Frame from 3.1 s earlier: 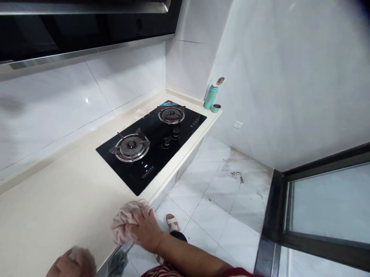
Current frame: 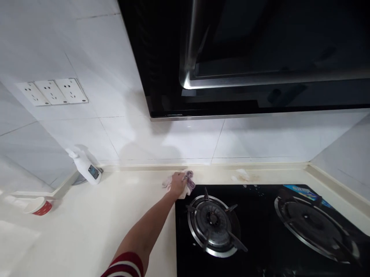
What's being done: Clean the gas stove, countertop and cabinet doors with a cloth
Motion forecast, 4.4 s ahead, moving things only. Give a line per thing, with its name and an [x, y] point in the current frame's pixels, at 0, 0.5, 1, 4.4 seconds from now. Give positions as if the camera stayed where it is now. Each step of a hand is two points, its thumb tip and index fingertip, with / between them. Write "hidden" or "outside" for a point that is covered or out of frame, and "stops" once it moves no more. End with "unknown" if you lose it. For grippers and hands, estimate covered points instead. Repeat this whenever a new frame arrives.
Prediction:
pale pink cleaning cloth: [181, 184] [182, 187] [156, 219] [132, 231]
left hand: [189, 182]/[185, 177] [190, 192]/[190, 181] [163, 229]/[166, 215] [141, 245]/[139, 225]

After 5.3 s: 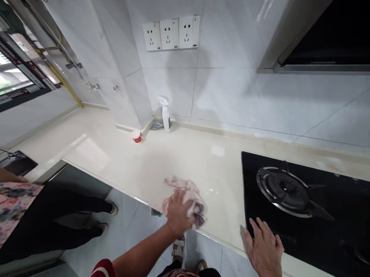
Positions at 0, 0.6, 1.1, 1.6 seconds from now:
pale pink cleaning cloth: [185, 200] [136, 195] [173, 213] outside
left hand: [192, 216]/[192, 201] [139, 196]/[134, 191] [176, 214]/[166, 206] outside
right hand: [246, 231]/[251, 218] [246, 234]/[252, 219] [246, 233]/[252, 220] outside

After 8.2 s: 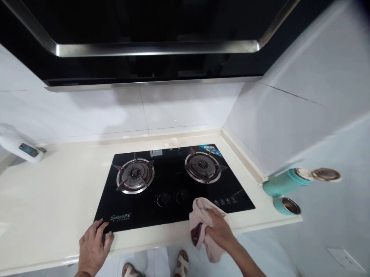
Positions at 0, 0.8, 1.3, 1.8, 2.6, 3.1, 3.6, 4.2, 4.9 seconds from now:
pale pink cleaning cloth: [206, 226] [172, 176] [164, 183] [134, 222] [211, 218] [210, 195] [180, 181] [177, 193] [199, 217]
right hand: [208, 227]/[202, 212] [168, 176]/[166, 171] [159, 192]/[155, 184] [129, 248]/[125, 237] [221, 219]/[215, 202] [200, 203]/[196, 197] [172, 189]/[171, 189] [176, 217]/[173, 219] [211, 210]/[213, 215]

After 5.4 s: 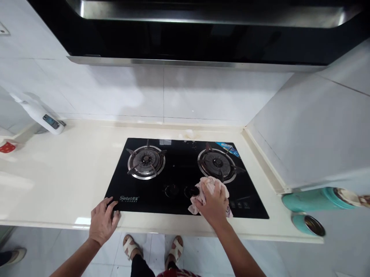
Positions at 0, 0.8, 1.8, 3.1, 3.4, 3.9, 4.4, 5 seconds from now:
pale pink cleaning cloth: [210, 197] [217, 209] [218, 207] [212, 217] [209, 190] [190, 242] [181, 224] [130, 218]
left hand: [116, 211]/[117, 203] [117, 211]/[117, 203] [117, 210]/[118, 202] [118, 211]/[118, 202] [118, 211]/[119, 202] [118, 211]/[118, 202] [120, 212]/[120, 203] [74, 212]/[79, 206]
right hand: [198, 199]/[202, 185] [219, 215]/[217, 196] [208, 209]/[210, 199] [213, 213]/[209, 203] [204, 188]/[200, 177] [195, 246]/[191, 225] [179, 226]/[185, 212] [132, 214]/[139, 199]

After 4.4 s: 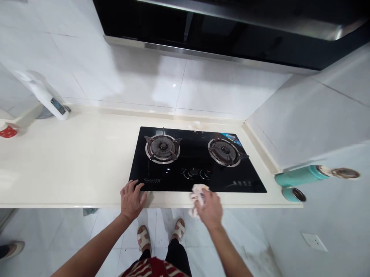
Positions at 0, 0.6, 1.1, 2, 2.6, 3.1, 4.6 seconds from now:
pale pink cleaning cloth: [199, 199] [161, 194] [174, 188] [188, 154] [166, 181] [130, 191] [215, 201]
left hand: [145, 192]/[143, 184] [102, 192]/[103, 188] [112, 189]/[112, 187] stops
right hand: [198, 200]/[201, 190] [165, 189]/[165, 178] [161, 188]/[175, 176] [182, 155]/[187, 154] [160, 181]/[167, 178] [126, 204]/[128, 196] [211, 196]/[222, 190]

